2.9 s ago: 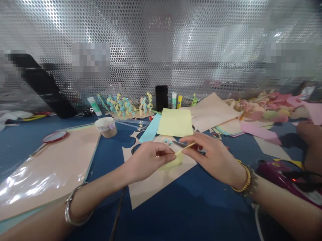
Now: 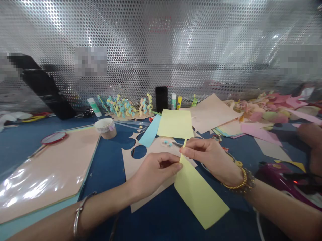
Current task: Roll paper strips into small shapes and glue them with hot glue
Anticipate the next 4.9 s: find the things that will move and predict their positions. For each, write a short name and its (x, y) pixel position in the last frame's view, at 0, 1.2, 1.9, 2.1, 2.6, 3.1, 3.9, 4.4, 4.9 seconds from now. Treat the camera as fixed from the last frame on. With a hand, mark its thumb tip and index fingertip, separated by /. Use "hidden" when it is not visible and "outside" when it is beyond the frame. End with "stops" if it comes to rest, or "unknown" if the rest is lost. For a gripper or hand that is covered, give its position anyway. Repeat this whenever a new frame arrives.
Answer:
yellow paper rolled into a thin strip: (194, 184) (193, 165) (181, 162) (183, 171) (186, 173) (189, 164) (167, 122) (167, 109) (175, 115)
large silver scissors: (178, 144) (178, 144) (178, 144) (178, 144) (178, 144) (178, 144) (209, 141) (202, 147) (191, 154)
left hand: (183, 165)/(186, 166) (170, 144)/(172, 152) (179, 162)/(178, 170) (180, 170)/(179, 178) (182, 174)/(183, 178) (175, 166)/(177, 170) (162, 135)/(162, 136) (167, 120)/(166, 122) (173, 129)/(171, 130)
right hand: (181, 151)/(183, 157) (191, 156)/(185, 159) (188, 152)/(181, 142) (181, 157)/(181, 156) (182, 157)/(186, 163) (193, 142)/(191, 144) (208, 146)/(209, 147) unknown

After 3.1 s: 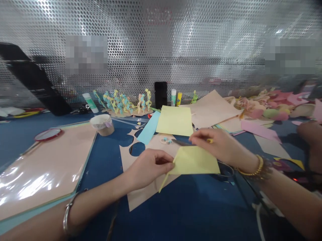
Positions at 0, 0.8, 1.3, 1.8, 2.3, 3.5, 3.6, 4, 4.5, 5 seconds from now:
yellow paper rolled into a thin strip: (189, 162) (166, 118) (167, 104) (175, 111) (178, 112) (182, 117) (182, 116) (184, 119) (181, 130) (184, 146)
large silver scissors: (185, 144) (210, 139) (203, 144) (192, 153) (193, 152) hidden hidden hidden (196, 150) (202, 159)
left hand: (174, 165)/(176, 168) (161, 132)/(160, 133) (167, 117)/(166, 119) (173, 126)/(170, 127) (175, 127)/(172, 129) (182, 131)/(177, 135) (182, 132)/(177, 135) (185, 135)/(179, 139) (185, 137)/(181, 141) (182, 135)/(179, 139)
right hand: (193, 139)/(191, 142) (208, 143)/(209, 145) unknown

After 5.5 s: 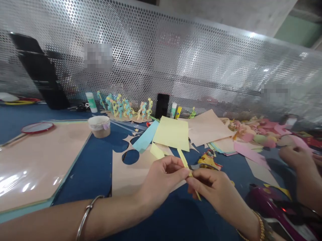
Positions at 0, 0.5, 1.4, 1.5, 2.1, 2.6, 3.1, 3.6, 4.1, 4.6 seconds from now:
yellow paper rolled into a thin strip: (189, 173) (188, 176) (186, 176) (186, 177) (188, 177) (201, 189) (198, 167) (193, 180) (194, 179) (188, 161)
left hand: (191, 168)/(186, 171) (189, 166)/(188, 171) (185, 159)/(184, 161) (186, 160)/(184, 165) (183, 153)/(183, 160) (190, 174)/(202, 165) (190, 171)/(196, 180) (194, 187)/(199, 191) (184, 182)/(194, 190) (193, 170)/(188, 168)
right hand: (186, 179)/(191, 192) (185, 178)/(183, 193) (186, 176)/(181, 188) (186, 176)/(181, 189) (185, 177)/(183, 193) (190, 179)/(195, 199) (201, 166)/(194, 165) (193, 171)/(192, 179) (197, 177)/(194, 173) (200, 166)/(201, 173)

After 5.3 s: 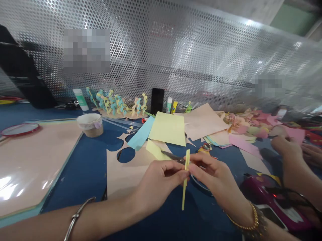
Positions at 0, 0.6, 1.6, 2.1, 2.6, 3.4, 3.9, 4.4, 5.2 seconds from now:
yellow paper rolled into a thin strip: (186, 177) (166, 159) (160, 162) (161, 165) (163, 166) stops
yellow hot glue gun: (204, 150) (204, 150) (208, 157) (205, 157) (201, 158) (199, 156) (197, 155) (196, 155) (199, 156)
left hand: (190, 171)/(192, 178) (171, 155)/(170, 157) (165, 156)/(164, 156) (164, 159)/(164, 156) (165, 162)/(166, 160) (167, 163)/(168, 161) stops
right hand: (189, 165)/(186, 164) (215, 150)/(211, 151) (212, 162)/(216, 164) unknown

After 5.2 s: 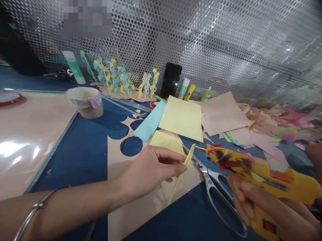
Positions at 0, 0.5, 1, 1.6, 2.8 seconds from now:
yellow hot glue gun: (263, 178) (263, 178) (264, 178) (249, 171) (259, 177)
left hand: (188, 168)/(188, 165) (188, 168)/(188, 165) (188, 167)/(188, 164) (185, 161)/(184, 157) (183, 162)/(183, 153)

